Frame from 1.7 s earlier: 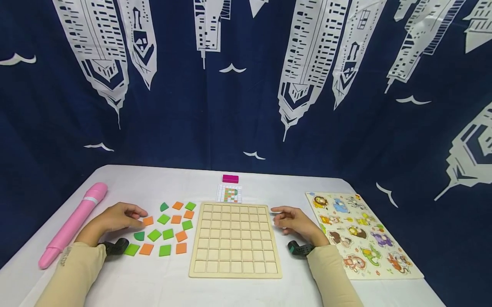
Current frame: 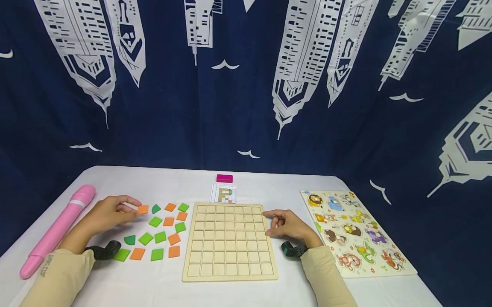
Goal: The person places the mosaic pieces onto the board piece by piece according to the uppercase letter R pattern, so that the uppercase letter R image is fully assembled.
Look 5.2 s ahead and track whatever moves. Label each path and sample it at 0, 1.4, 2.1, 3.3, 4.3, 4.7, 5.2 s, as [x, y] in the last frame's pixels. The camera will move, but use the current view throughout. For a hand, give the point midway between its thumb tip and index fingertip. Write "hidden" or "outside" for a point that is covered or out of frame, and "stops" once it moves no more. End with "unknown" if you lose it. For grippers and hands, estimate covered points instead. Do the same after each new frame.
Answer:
orange square tile: [143, 209] [207, 204] [217, 210] [220, 216] stops
left hand: [145, 210] [211, 206] [220, 212] [222, 217] [170, 230] [149, 224] [134, 234]

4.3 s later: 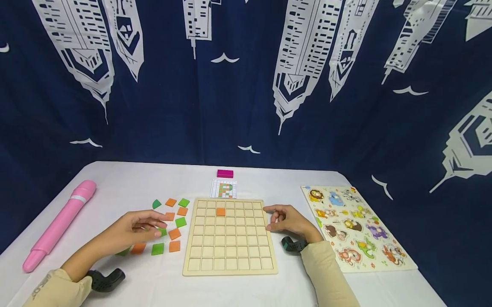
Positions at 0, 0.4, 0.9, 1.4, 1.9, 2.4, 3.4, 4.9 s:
light green square tile: [123, 252] [123, 252] [123, 252] [123, 252] [123, 252] [123, 250] [169, 224] [224, 203]
left hand: [170, 226] [149, 219] [135, 230] [126, 242] [122, 250] [123, 250] [171, 226] [228, 205]

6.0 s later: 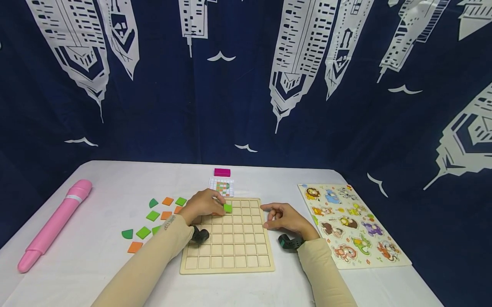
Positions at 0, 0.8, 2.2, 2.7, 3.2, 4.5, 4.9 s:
orange square tile: [135, 247] [135, 247] [135, 247] [135, 247] [135, 247] [137, 245] [142, 235]
left hand: [230, 210] [230, 213] [170, 218] [157, 225] [137, 244] [138, 246] [144, 237]

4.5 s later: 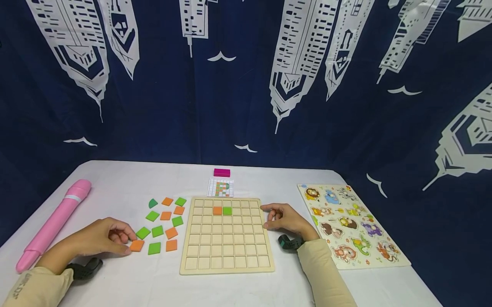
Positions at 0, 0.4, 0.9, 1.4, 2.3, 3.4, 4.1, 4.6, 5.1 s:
orange square tile: [137, 246] [142, 235] [164, 225] [194, 218] [229, 205] [236, 211] stops
left hand: [137, 246] [143, 237] [166, 229] [196, 220] [232, 207] [239, 214] [234, 212] [199, 216] [154, 211]

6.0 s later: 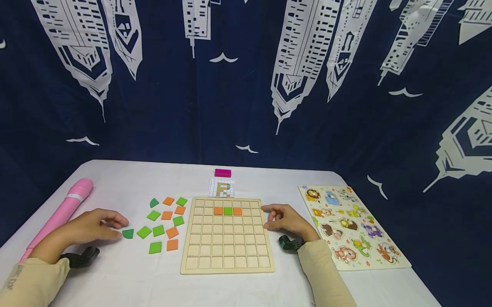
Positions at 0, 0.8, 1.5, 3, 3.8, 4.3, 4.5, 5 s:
dark green quarter-circle tile: [128, 234] [128, 234] [162, 228] [243, 205] [247, 211] stops
left hand: [129, 230] [132, 233] [167, 227] [247, 204] [250, 213] [249, 213] [248, 214] [227, 216]

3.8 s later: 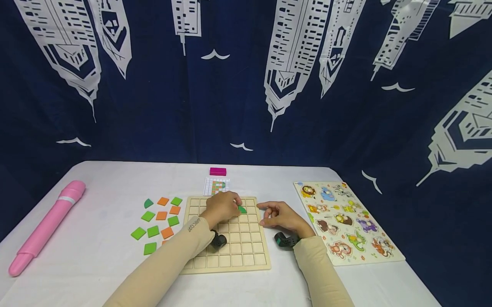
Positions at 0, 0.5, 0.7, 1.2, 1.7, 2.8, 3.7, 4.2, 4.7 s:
light green square tile: [138, 233] [138, 233] [138, 233] [138, 233] [138, 233] [138, 233] [137, 231] [146, 217] [181, 209]
left hand: [245, 211] [244, 212] [243, 212] [221, 215] [175, 214] [141, 226] [139, 230] [150, 218] [185, 210]

